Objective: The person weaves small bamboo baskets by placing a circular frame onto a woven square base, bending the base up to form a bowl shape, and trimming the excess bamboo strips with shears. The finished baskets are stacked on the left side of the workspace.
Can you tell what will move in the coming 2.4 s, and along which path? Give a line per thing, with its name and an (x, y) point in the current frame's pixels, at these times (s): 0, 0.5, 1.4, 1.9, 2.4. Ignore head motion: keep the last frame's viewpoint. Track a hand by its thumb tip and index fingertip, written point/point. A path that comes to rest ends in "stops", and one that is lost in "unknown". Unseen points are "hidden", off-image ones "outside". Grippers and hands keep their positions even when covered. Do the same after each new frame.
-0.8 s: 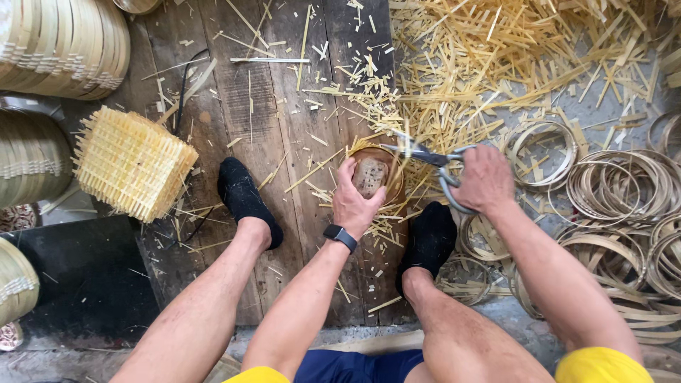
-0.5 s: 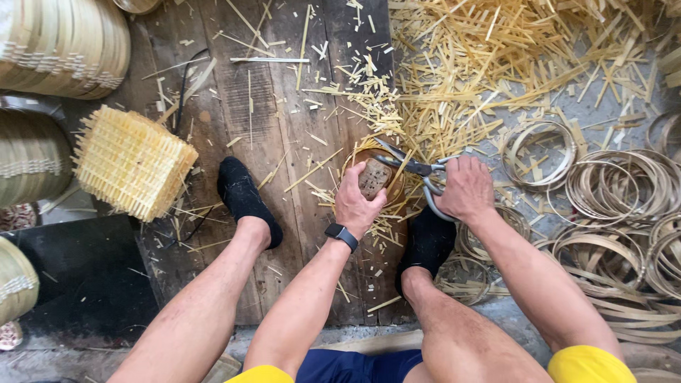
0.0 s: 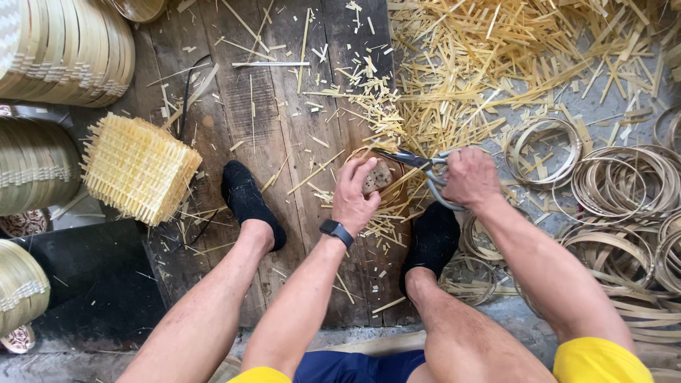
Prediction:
metal shears: (422, 164) (433, 161) (427, 164) (455, 134) (456, 136)
grey-brown stone weight: (376, 177) (377, 180) (377, 180) (383, 190) (383, 187)
left hand: (376, 194)/(372, 161) (387, 195)/(385, 167) (382, 204)/(393, 190) (361, 166)/(354, 160) (362, 167)/(363, 164)
right hand: (444, 174)/(459, 169) (446, 173)/(468, 167) (444, 171)/(461, 164) (437, 175)/(460, 151) (410, 175)/(408, 178)

